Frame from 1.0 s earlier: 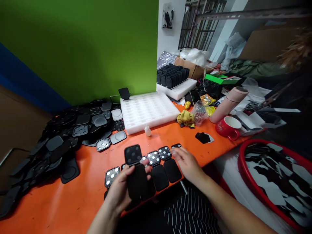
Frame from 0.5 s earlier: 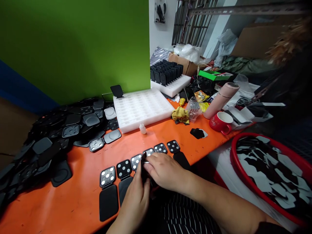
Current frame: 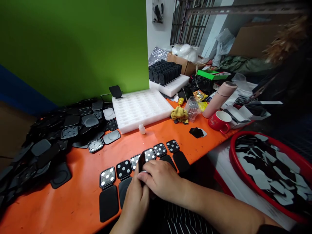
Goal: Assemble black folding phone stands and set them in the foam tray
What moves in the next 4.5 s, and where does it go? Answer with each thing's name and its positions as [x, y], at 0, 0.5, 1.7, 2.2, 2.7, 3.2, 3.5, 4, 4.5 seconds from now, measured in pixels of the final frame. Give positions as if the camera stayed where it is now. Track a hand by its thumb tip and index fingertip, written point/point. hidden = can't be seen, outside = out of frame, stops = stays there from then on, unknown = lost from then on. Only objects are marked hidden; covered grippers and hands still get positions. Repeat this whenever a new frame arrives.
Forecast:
black folding phone stand: [142, 165] [144, 167] [141, 175] [148, 187] [146, 184] [141, 181] [151, 187] [158, 169] [191, 151]
small metal hand tool: [144, 172] [147, 174] [150, 170] [151, 174] [152, 177] [153, 181] [162, 178] hidden hidden
left hand: [147, 177]/[148, 169] [150, 179]/[145, 161] [144, 176]/[145, 167] [143, 200]/[151, 178] [144, 187]/[148, 172] [143, 181]/[144, 173] [149, 192]/[154, 182] [155, 167]/[153, 161] [191, 172]/[190, 155]
right hand: [140, 175]/[146, 176] [143, 179]/[146, 177] [150, 164]/[150, 176] [150, 173]/[151, 182] [152, 166]/[153, 178] [150, 170]/[150, 182] [156, 169]/[158, 179] [173, 161]/[170, 165] [195, 146]/[194, 150]

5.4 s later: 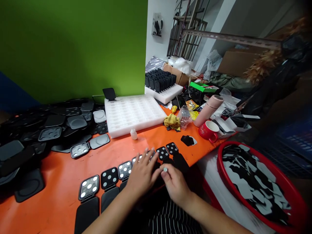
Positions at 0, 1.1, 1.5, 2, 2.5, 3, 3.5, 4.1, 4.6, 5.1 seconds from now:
black folding phone stand: [90, 145] [119, 177] [117, 179] [131, 181] [135, 179] [131, 178] [129, 178] [129, 194] [119, 188] [121, 185]
small metal hand tool: hidden hidden [137, 188] [141, 174] [138, 180] [133, 186] [134, 187] hidden hidden [127, 193]
left hand: [158, 169]/[158, 154] [109, 185]/[116, 176] [122, 180]/[124, 173] [137, 186]/[133, 173] [141, 190]/[137, 171] [138, 188]/[132, 171] [137, 198]/[136, 178] [134, 200]/[130, 174] [131, 197]/[126, 175] [132, 196]/[125, 173]
right hand: [163, 172]/[159, 171] [136, 183]/[136, 171] [128, 192]/[129, 192] [141, 178]/[139, 178] [134, 192]/[138, 185] [131, 191]/[134, 189] [127, 190]/[127, 193] [130, 182]/[133, 185] [127, 179]/[127, 189] [122, 198]/[127, 197]

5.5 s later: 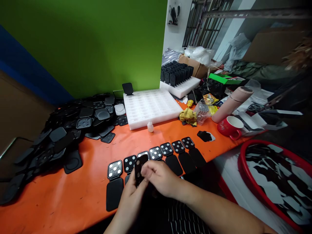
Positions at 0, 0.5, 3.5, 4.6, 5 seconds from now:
black folding phone stand: [141, 172] [143, 181] [97, 187] [96, 190] [96, 190]
small white glue bottle: [150, 127] [150, 127] [150, 127] [151, 143] [150, 143]
left hand: [146, 175]/[145, 165] [140, 189]/[146, 170] [100, 168]/[95, 161] [156, 187]/[159, 172] [156, 186]/[159, 172]
right hand: [144, 170]/[144, 176] [148, 169]/[147, 182] [168, 135]/[165, 134] [146, 140]/[149, 140] [145, 142]/[147, 142]

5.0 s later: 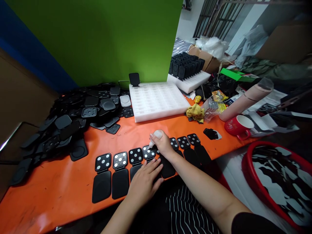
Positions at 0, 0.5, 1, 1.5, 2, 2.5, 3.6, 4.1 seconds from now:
small white glue bottle: [156, 136] [157, 136] [157, 136] [157, 137] [159, 137] [161, 139] [179, 134] [183, 133]
right hand: [152, 135]/[154, 136] [153, 133]/[154, 137] [154, 133]/[154, 137] [154, 134]/[154, 137] [155, 133]/[155, 137] [157, 136]/[157, 138] [177, 129]/[175, 132] [181, 128]/[180, 130]

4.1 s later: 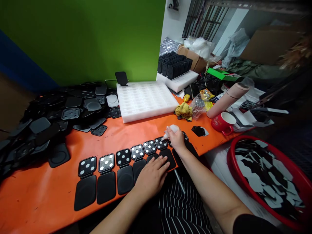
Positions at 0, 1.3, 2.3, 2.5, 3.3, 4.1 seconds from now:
small white glue bottle: [170, 131] [188, 132] [195, 131] [168, 136] [130, 144] [110, 150]
left hand: [166, 173]/[171, 163] [181, 176]/[185, 162] [177, 174]/[182, 162] [155, 179]/[160, 170] [133, 182]/[138, 176] [132, 185]/[138, 179]
right hand: [168, 127]/[168, 129] [189, 126]/[187, 129] [195, 125]/[192, 128] [167, 133]/[165, 133] [123, 145]/[125, 145] [101, 153]/[106, 154]

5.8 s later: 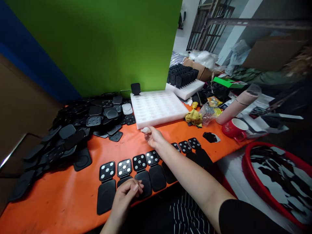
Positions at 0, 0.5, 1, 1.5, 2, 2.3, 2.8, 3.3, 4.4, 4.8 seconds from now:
small white glue bottle: [146, 131] [161, 124] stops
black square pad: [210, 137] [210, 137] [210, 137] [210, 135] [197, 140] [195, 141] stops
left hand: [138, 184]/[137, 199] [149, 188]/[148, 196] [179, 193]/[179, 193] [208, 179]/[213, 169] [212, 175]/[210, 157] stops
right hand: [148, 125]/[145, 127] [169, 119]/[165, 121] [212, 139]/[210, 132] [214, 139]/[217, 135] [201, 138]/[203, 143] [199, 139]/[202, 144] [199, 140]/[202, 145] [197, 141]/[201, 144] stops

